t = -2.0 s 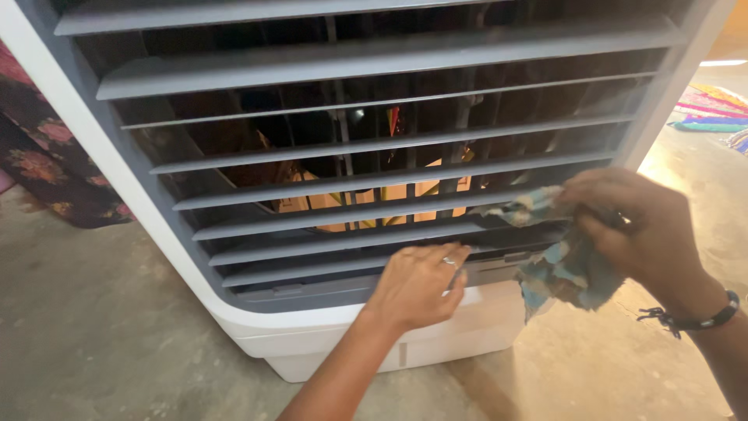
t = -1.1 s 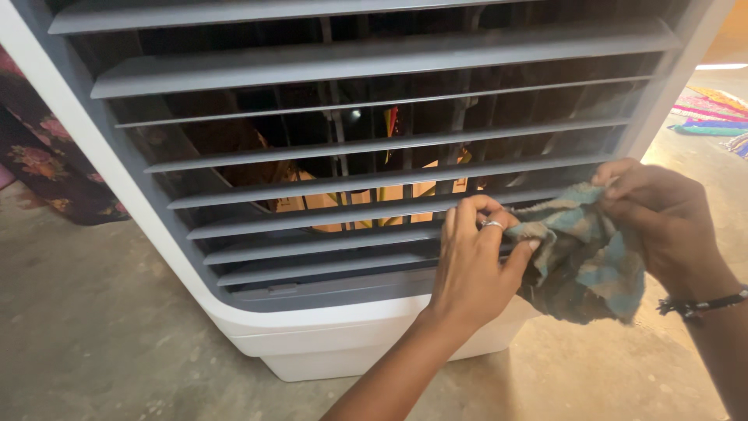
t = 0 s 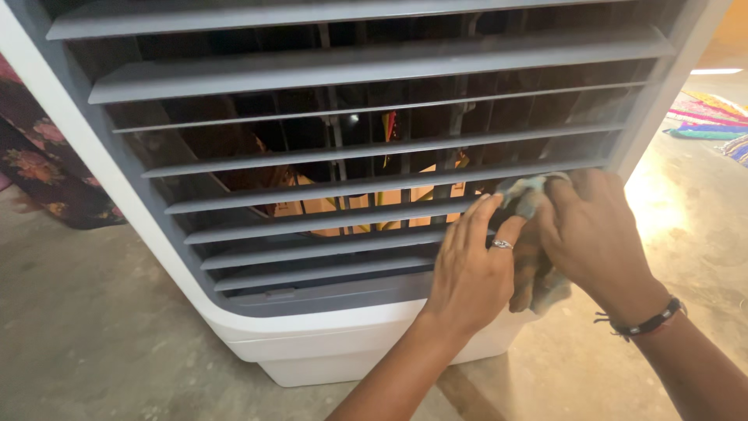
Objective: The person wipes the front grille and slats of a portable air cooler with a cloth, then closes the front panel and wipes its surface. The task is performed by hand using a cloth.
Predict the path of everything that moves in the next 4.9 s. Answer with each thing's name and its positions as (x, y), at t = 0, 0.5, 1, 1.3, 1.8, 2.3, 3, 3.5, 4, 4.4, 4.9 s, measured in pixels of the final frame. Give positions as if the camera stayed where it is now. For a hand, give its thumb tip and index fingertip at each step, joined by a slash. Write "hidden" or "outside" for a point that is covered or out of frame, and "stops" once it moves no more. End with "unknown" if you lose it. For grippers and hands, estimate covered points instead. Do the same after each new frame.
blue and beige striped cloth: (532, 240) (527, 250) (535, 256) (533, 258) (528, 257) (534, 256) (544, 246) (543, 264) (538, 268) (528, 266) (518, 267)
left hand: (506, 244)/(518, 217) (503, 250)/(513, 196) (504, 254)/(505, 204) (503, 245)/(493, 201) (493, 254)/(490, 206) (494, 260)/(496, 201) (538, 285)/(515, 234) (517, 265)/(515, 236) (502, 232)/(508, 216) (486, 243)/(496, 219) (473, 243)/(482, 220)
right hand: (541, 202)/(549, 185) (531, 207)/(537, 199) (518, 190)/(534, 209) (493, 178)/(497, 168) (487, 174)/(490, 160) (501, 175)/(498, 162) (545, 199)/(539, 183) (525, 218)/(529, 195) (516, 208)/(528, 216) (497, 187)/(509, 206) (498, 216)/(513, 215)

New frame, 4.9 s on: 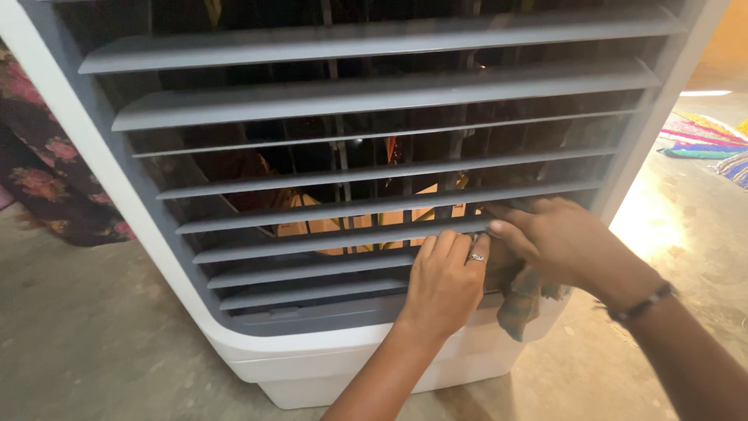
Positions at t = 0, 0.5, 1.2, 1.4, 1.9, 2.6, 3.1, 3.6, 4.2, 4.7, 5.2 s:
blue and beige striped cloth: (520, 281) (533, 271) (516, 268) (499, 265) (501, 271) (496, 268) (495, 268) (492, 267) (499, 266) (498, 267) (491, 275)
left hand: (475, 258)/(484, 235) (476, 258)/(483, 235) (457, 261)/(459, 237) (433, 253)/(433, 239) (403, 263)/(414, 248) (396, 269)/(410, 260) (394, 272)/(410, 261) stops
right hand: (499, 231)/(513, 230) (513, 216)/(517, 219) (490, 200)/(499, 218) (489, 196)/(494, 191) (501, 221)/(510, 228) (471, 206)/(481, 202) (468, 215)/(474, 210) (467, 201)/(475, 208) (457, 205)/(462, 199) (453, 199)/(454, 196) (476, 214)/(498, 225)

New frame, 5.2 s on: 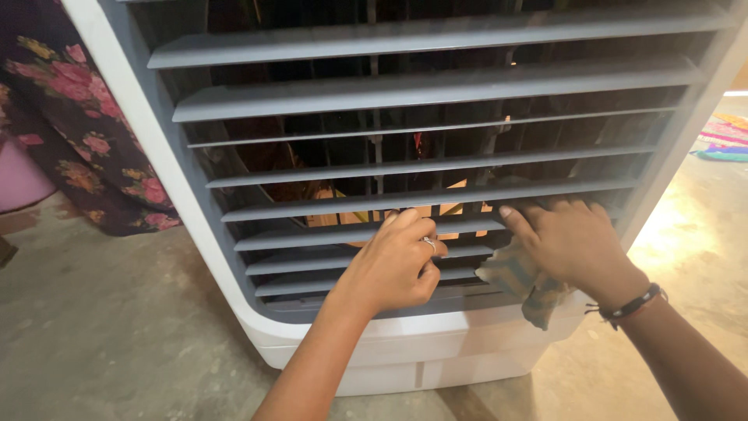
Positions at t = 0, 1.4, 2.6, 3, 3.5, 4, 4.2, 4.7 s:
blue and beige striped cloth: (522, 274) (540, 263) (534, 268) (522, 271) (514, 269) (526, 268) (521, 269) (528, 268)
right hand: (509, 213)/(530, 225) (486, 208)/(497, 209) (494, 213)/(507, 200) (507, 218)/(523, 226) (462, 224)/(480, 215) (476, 247)/(445, 198) (470, 242)/(457, 195) (469, 247)/(458, 200)

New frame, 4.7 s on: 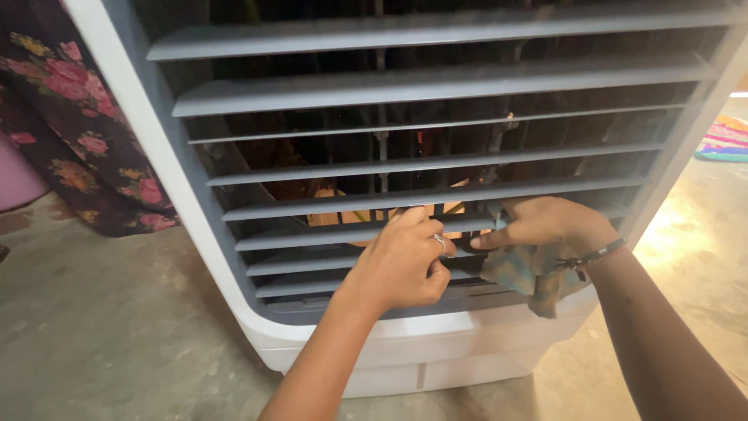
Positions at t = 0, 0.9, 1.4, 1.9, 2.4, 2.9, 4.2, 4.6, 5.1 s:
blue and beige striped cloth: (532, 265) (526, 264) (524, 263) (524, 268) (489, 305) (481, 279) (485, 275) (491, 265) (464, 269)
left hand: (434, 268)/(449, 256) (448, 261)/(460, 252) (448, 263)/(458, 256) (443, 263)/(456, 257) (444, 269)/(443, 266) (470, 241)/(460, 208) (498, 251)/(482, 240) (465, 240)/(464, 233) (458, 242)/(455, 224)
right hand: (471, 245)/(459, 198) (470, 250)/(463, 207) (470, 245)/(468, 212) (524, 246)/(504, 204) (469, 267)/(457, 212) (479, 278)/(476, 211) (515, 252)/(500, 207) (507, 240)/(505, 208) (488, 246)/(475, 215)

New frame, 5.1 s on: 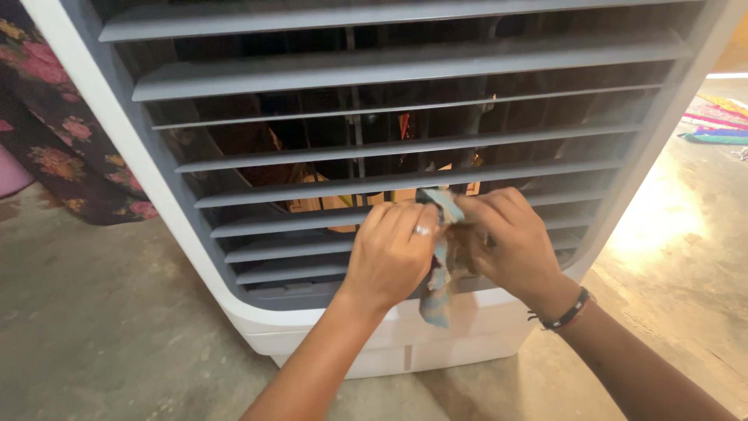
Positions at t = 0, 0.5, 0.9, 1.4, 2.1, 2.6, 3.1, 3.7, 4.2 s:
blue and beige striped cloth: (448, 251) (448, 306) (467, 274) (477, 239) (460, 300) (467, 219) (462, 261) (452, 260) (457, 246)
left hand: (441, 225)/(438, 207) (432, 297)/(442, 263) (437, 264)/(427, 245) (466, 258)/(446, 211) (424, 256)/(432, 247) (501, 259)/(477, 211) (487, 214)/(455, 222) (465, 189)/(463, 192) (453, 197)/(451, 207)
right hand: (472, 229)/(459, 198) (465, 293)/(470, 279) (497, 250)/(508, 233) (494, 240)/(500, 221) (481, 237)/(469, 223) (498, 208)/(484, 191) (519, 213)/(512, 196) (483, 188)/(479, 184) (482, 184)/(482, 190)

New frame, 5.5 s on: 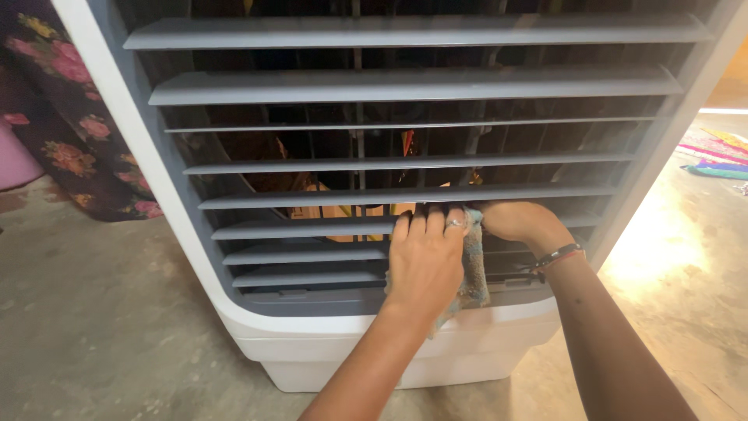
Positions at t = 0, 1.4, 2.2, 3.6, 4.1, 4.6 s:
blue and beige striped cloth: (467, 263) (451, 261) (427, 262) (423, 260) (417, 265) (431, 263)
left hand: (457, 230)/(455, 209) (454, 231)/(425, 225) (436, 245)/(423, 240) (435, 265)/(442, 203) (428, 267)/(445, 214) (437, 261)/(414, 233)
right hand: (481, 213)/(474, 213) (506, 251)/(504, 226) (466, 242)/(475, 245) (472, 245)/(475, 248) (472, 248)/(478, 248) (475, 242)/(487, 257)

